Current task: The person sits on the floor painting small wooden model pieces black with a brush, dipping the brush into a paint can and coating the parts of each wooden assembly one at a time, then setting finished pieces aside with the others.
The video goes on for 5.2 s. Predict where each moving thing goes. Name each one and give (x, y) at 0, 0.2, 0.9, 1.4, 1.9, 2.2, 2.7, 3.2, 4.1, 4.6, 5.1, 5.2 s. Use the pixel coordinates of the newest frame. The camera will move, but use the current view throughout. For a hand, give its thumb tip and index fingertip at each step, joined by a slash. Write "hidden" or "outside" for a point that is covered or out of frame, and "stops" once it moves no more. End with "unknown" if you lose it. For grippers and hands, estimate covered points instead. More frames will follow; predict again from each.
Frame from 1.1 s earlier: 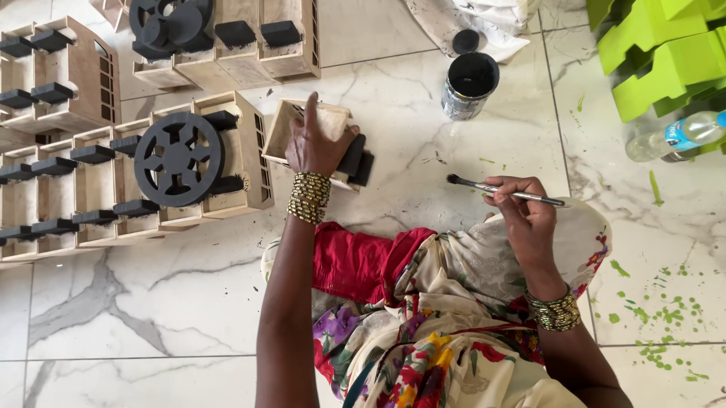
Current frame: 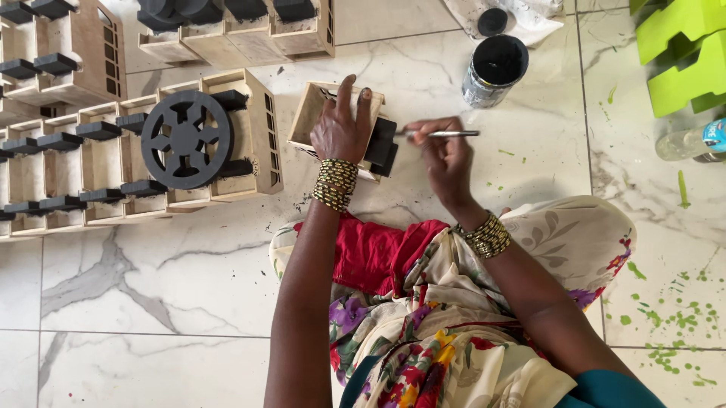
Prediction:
thin paintbrush: (437, 134) (427, 162) (412, 163) (515, 155) (442, 168) (447, 169) (480, 158) (451, 166) (427, 182) (547, 68) (510, 73) (509, 76)
small wooden box model with two black blocks: (340, 128) (340, 128) (341, 125) (368, 125) (369, 125) (368, 124) (357, 119) (357, 119) (358, 118) (361, 123) stops
left hand: (368, 93)/(349, 74) (370, 94)/(351, 76) (371, 90)/(355, 73) (399, 145)/(402, 95) (407, 151)/(394, 85) (408, 155)/(395, 85) (411, 110)/(360, 58) (411, 105)/(356, 59) (411, 97)/(361, 59) (409, 113)/(382, 68) (408, 115)/(384, 75) (408, 116)/(383, 77)
right hand: (419, 134)/(422, 133) (419, 158)/(421, 159) (407, 165)/(411, 165) (507, 155)/(514, 153) (438, 170)/(442, 169) (446, 175)/(453, 175) (476, 161)/(484, 160) (445, 169)/(449, 171) (416, 173)/(417, 175) (545, 68)/(553, 67) (505, 73)/(504, 75) (505, 74)/(503, 77)

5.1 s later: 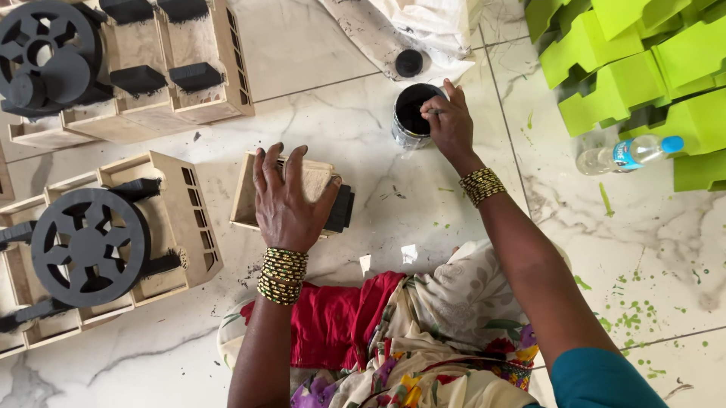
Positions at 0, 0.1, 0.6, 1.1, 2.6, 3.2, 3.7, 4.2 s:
thin paintbrush: (432, 110) (432, 113) (483, 112) (384, 192) (371, 181) (418, 177) (400, 235) (367, 214)
left hand: (337, 182)/(303, 147) (337, 183)/(303, 148) (329, 157)/(305, 137) (320, 144)/(307, 129) stops
right hand: (428, 110)/(427, 113) (428, 112)/(427, 115) (491, 113)/(497, 104) (381, 195)/(382, 197) (365, 184)/(371, 183) (411, 183)/(419, 180) (396, 240)/(403, 236) (365, 213)/(367, 214)

